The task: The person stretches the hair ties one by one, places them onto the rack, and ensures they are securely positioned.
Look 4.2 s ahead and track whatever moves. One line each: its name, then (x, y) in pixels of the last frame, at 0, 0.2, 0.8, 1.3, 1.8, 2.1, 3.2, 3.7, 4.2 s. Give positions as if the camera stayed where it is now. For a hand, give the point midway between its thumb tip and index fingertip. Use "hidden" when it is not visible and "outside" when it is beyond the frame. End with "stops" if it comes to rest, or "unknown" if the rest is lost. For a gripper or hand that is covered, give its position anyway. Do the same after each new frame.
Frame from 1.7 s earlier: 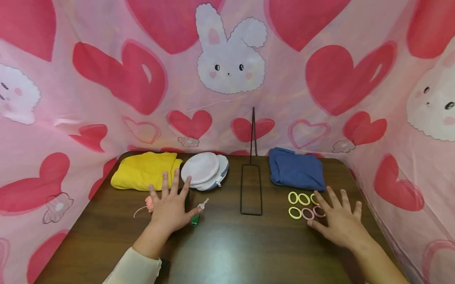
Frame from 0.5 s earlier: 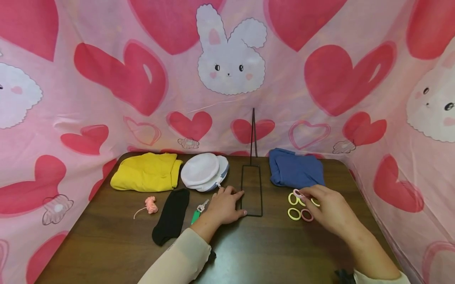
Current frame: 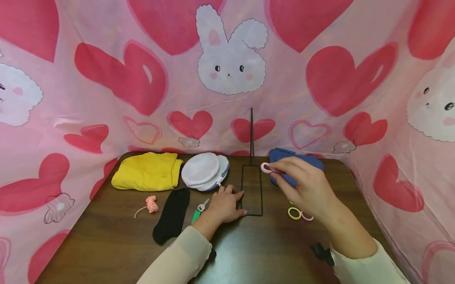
pink hair tie: (267, 168) (259, 162) (254, 139) (251, 116) stops
yellow hair tie: (316, 200) (316, 200) (316, 200) (316, 200) (316, 200) (316, 200) (316, 200) (310, 190) (287, 177)
right hand: (271, 174) (263, 167) (258, 143) (256, 117) (268, 129) (285, 157) (319, 202) (314, 193) (290, 180)

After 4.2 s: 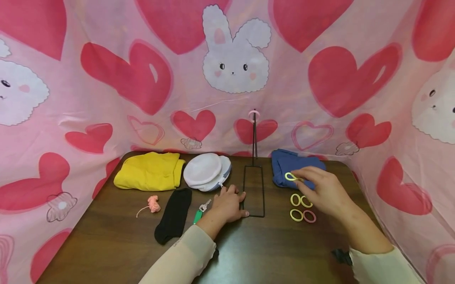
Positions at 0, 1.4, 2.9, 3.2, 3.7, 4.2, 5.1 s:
yellow hair tie: (291, 177) (255, 132) (254, 116) stops
yellow hair tie: (306, 202) (306, 202) (306, 202) (306, 202) (306, 202) (307, 198) (282, 183)
right hand: (293, 180) (257, 134) (290, 165) (299, 185) (309, 201) (309, 199) (287, 185)

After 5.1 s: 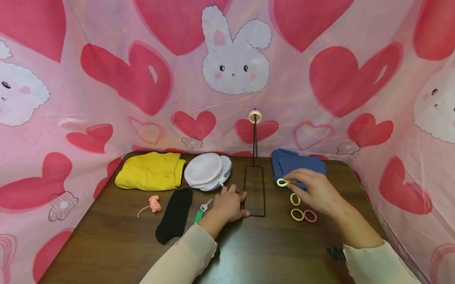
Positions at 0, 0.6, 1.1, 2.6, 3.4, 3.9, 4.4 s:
yellow hair tie: (283, 182) (265, 165) (258, 152) (254, 118) stops
right hand: (288, 185) (269, 168) (263, 155) (276, 146) (293, 192) (296, 198) (297, 199)

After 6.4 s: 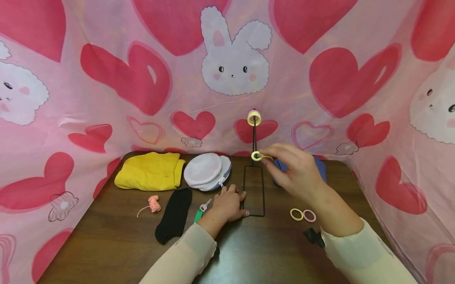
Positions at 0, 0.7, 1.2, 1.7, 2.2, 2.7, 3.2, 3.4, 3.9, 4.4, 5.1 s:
yellow hair tie: (257, 156) (256, 133) (255, 122) stops
yellow hair tie: (296, 215) (296, 215) (296, 215) (296, 215) (296, 215) (296, 215) (296, 215) (297, 213) (292, 206) (282, 191) (263, 166)
right hand: (261, 158) (259, 135) (257, 123) (264, 133) (281, 168) (291, 199) (298, 213) (298, 214) (295, 208) (285, 194) (267, 170)

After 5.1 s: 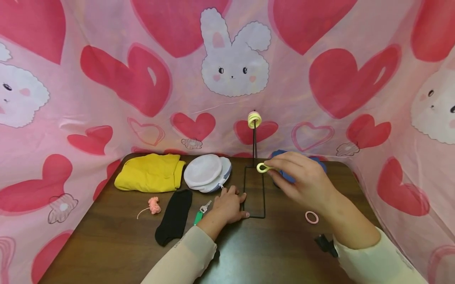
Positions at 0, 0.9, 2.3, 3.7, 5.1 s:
yellow hair tie: (263, 167) (255, 126) stops
pink hair tie: (312, 218) (312, 218) (312, 218) (295, 205) (254, 145)
right hand: (267, 171) (258, 130) (300, 203) (298, 207) (257, 147)

